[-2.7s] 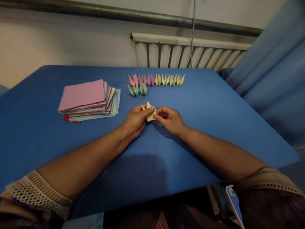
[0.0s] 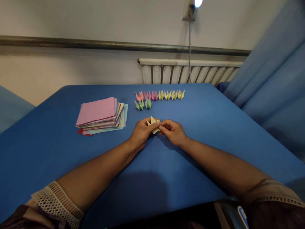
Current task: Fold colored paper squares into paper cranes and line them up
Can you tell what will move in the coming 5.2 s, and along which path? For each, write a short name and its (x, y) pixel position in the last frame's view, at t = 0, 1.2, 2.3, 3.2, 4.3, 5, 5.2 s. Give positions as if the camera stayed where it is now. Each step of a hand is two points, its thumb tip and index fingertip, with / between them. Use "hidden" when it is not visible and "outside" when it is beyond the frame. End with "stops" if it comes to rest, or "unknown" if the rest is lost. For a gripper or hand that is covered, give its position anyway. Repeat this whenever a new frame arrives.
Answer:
pale yellow paper crane: (154, 125) (154, 125) (155, 124) (154, 126) (158, 119) (160, 121) (160, 123)
left hand: (161, 122)/(159, 122) (159, 120)/(159, 120) (160, 122)/(158, 124) (159, 121)/(158, 122) (161, 123)/(158, 122) (164, 127)/(161, 120) (158, 122)/(158, 114)
right hand: (159, 127)/(160, 129) (158, 127)/(159, 129) (160, 123)/(162, 125) (158, 128)/(161, 130) (163, 121)/(166, 120) (163, 122)/(164, 119) (161, 123)/(162, 119)

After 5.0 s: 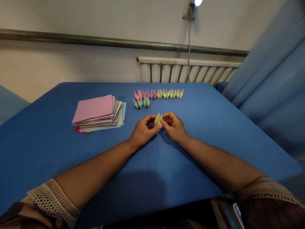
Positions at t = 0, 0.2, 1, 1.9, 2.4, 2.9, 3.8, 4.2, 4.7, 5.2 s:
pale yellow paper crane: (158, 120) (158, 122) (153, 131) (152, 131) (153, 133) (153, 132) stops
left hand: (162, 125)/(160, 118) (156, 120)/(156, 113) (154, 135)/(152, 125) (148, 130)/(149, 131) (151, 133)/(152, 133) (149, 133)/(149, 134) (152, 135)/(152, 133) stops
right hand: (161, 121)/(162, 118) (160, 122)/(160, 118) (157, 131)/(155, 131) (159, 131)/(159, 131) (154, 135)/(155, 134) (158, 132)/(157, 134) stops

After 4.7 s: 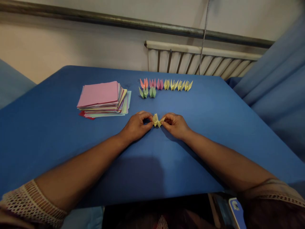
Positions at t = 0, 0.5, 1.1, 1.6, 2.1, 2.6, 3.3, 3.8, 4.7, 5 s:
left hand: (154, 123)/(155, 123) (155, 124)/(155, 124) (152, 122)/(153, 121) (152, 125)/(151, 126) (152, 124)/(152, 126) (153, 123)/(153, 122) (153, 123)/(154, 121) (149, 118)/(148, 114) (155, 125)/(155, 128) (156, 127)/(155, 128)

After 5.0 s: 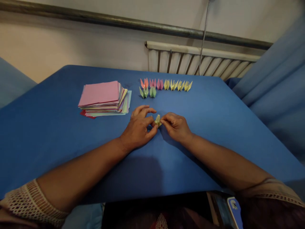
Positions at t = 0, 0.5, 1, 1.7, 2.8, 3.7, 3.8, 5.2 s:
pale yellow paper crane: (158, 122) (155, 126) (154, 130) (152, 129) (158, 120) (159, 93) stops
left hand: (156, 127)/(155, 128) (152, 114)/(156, 111) (155, 122)/(153, 124) (154, 121)/(153, 123) (152, 117)/(152, 117) (150, 118)/(151, 119) stops
right hand: (162, 122)/(161, 125) (162, 122)/(160, 123) (159, 127)/(158, 127) (158, 128)/(157, 128) (163, 120)/(163, 121) (164, 93)/(163, 93) stops

